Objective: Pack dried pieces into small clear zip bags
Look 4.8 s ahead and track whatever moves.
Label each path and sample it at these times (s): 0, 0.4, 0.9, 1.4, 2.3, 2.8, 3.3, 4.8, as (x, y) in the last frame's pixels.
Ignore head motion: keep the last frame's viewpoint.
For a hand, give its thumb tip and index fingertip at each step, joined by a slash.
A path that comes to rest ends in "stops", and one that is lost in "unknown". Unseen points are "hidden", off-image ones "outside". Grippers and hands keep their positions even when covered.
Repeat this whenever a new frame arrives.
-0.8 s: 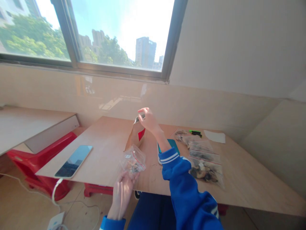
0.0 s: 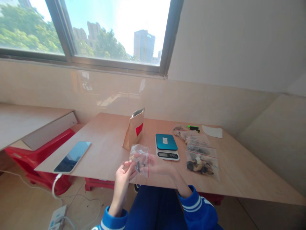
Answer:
clear zip bag with red seal: (140, 160) (140, 159) (133, 156) (127, 157) (133, 160) (135, 154) (111, 156) (111, 156)
clear zip bag with red seal and label: (202, 165) (202, 165) (202, 165) (202, 165) (202, 165) (202, 165) (199, 163) (160, 165)
pinch of dark dried pieces: (140, 166) (139, 160) (147, 151) (145, 106) hidden hidden hidden hidden
left hand: (135, 163)/(134, 163) (132, 161)/(133, 159) (126, 163)/(127, 160) (116, 164)/(117, 160) (124, 163)/(123, 159) (124, 164)/(120, 158) (96, 164)/(98, 161) (164, 167)/(167, 173)
right hand: (139, 172)/(133, 161) (137, 168)/(134, 159) (143, 156)/(143, 150) (142, 109)/(143, 106) (143, 139)/(143, 145) (143, 139)/(142, 137) (199, 150)/(195, 151) (164, 166)/(165, 171)

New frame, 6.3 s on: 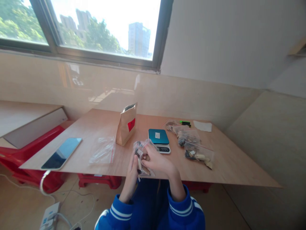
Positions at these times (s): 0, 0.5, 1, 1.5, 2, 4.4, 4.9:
clear zip bag with red seal and label: (143, 158) (134, 157) (130, 155) (128, 152) (123, 150) (123, 148) (125, 151)
handful of tan dried slices: hidden (137, 156) (137, 153) (140, 122) (132, 108) hidden hidden
left hand: (136, 155)/(137, 149) (126, 149)/(131, 144) (121, 153)/(128, 148) (122, 151)/(123, 145) (116, 151)/(119, 145) (115, 152)/(115, 142) (123, 153)/(124, 147)
right hand: (142, 160)/(136, 148) (135, 162)/(130, 153) (138, 154)/(131, 153) (138, 124)/(140, 119) (131, 110)/(132, 110) (125, 150)/(122, 149) (125, 150)/(121, 149)

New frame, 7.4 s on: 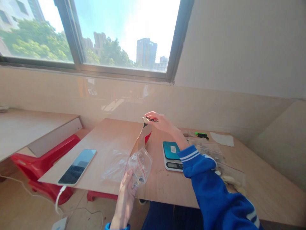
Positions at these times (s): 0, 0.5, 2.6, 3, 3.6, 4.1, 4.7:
clear zip bag with red seal and label: (140, 166) (139, 167) (147, 170) (145, 170) (109, 163) (111, 166) (115, 164)
pinch of small dark dried bits: hidden hidden (144, 170) (143, 169) (150, 117) (148, 118) (147, 119)
left hand: (131, 171)/(133, 167) (129, 173)/(133, 170) (141, 175)/(139, 164) (138, 176)/(134, 166) (104, 170)/(98, 160) (114, 169)/(110, 165) (117, 164)/(113, 159)
right hand: (147, 121)/(144, 118) (153, 122)/(146, 123) (144, 178)/(139, 174) (142, 176)/(141, 167) (147, 120)/(147, 114) (145, 119)/(147, 122) (145, 119)/(147, 120)

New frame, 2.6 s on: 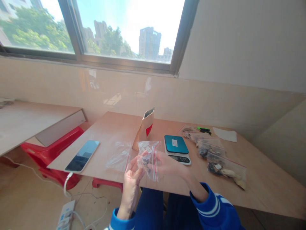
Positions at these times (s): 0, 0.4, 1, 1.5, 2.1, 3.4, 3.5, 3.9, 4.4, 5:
clear zip bag with red seal and label: (149, 160) (147, 161) (112, 153) (114, 156) (118, 154) stops
pinch of small dark dried bits: (146, 160) (145, 159) (152, 110) (150, 111) (150, 112) hidden hidden hidden hidden hidden
left hand: (143, 165)/(141, 155) (140, 166)/(137, 157) (108, 159)/(102, 150) (117, 159)/(114, 156) (120, 155)/(116, 150) (122, 157)/(127, 148) (122, 157)/(127, 148) (122, 157)/(127, 148) (122, 157)/(126, 149) (122, 154)/(127, 149)
right hand: (146, 168)/(141, 164) (144, 166)/(144, 158) (149, 113)/(149, 107) (147, 111)/(150, 115) (148, 112)/(150, 113) (145, 110)/(149, 112) unknown

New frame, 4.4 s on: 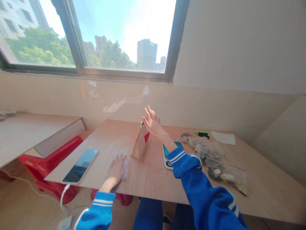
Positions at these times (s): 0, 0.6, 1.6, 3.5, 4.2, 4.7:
clear zip bag with red seal and label: (228, 177) (228, 177) (174, 171) (189, 180) (183, 182) (175, 184)
left hand: (120, 166)/(125, 157) (120, 162)/(125, 157) (174, 172)/(173, 177) (165, 171)/(169, 175) (164, 173)/(165, 169) (162, 171)/(163, 175)
right hand: (144, 118)/(144, 110) (227, 165)/(223, 166) (174, 175)/(173, 184) (199, 170)/(194, 169) (170, 189)/(169, 167) (166, 186)/(167, 169)

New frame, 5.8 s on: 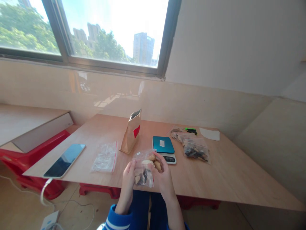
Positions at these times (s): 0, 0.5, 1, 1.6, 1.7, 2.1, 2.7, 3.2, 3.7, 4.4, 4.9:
clear zip bag with red seal and label: (144, 169) (136, 160) (135, 159) (135, 160) (135, 160) (136, 154) (142, 152) (140, 152) (124, 151) stops
handful of pale dried slices: (155, 162) (156, 118) (136, 113) hidden hidden hidden hidden hidden hidden hidden hidden
pinch of tan and dark dried pieces: hidden hidden hidden hidden hidden hidden (138, 157) (142, 153) (143, 107) (139, 111) (137, 113)
left hand: (137, 160)/(140, 161) (130, 160)/(130, 157) (126, 159)/(132, 155) (127, 158)/(133, 156) (127, 160)/(131, 156) (130, 164)/(131, 151) (136, 162)/(130, 156) (131, 158)/(130, 155) (115, 161)/(115, 157) (116, 160)/(116, 157) (116, 160)/(118, 156)
right hand: (149, 163)/(153, 153) (158, 114)/(159, 110) (134, 114)/(131, 110) (129, 115)/(137, 124) (127, 115)/(135, 124) (141, 115)/(135, 117) (144, 158)/(143, 147) (139, 156)/(138, 150) (142, 111)/(142, 107) (141, 112)/(136, 111) (140, 114)/(134, 112)

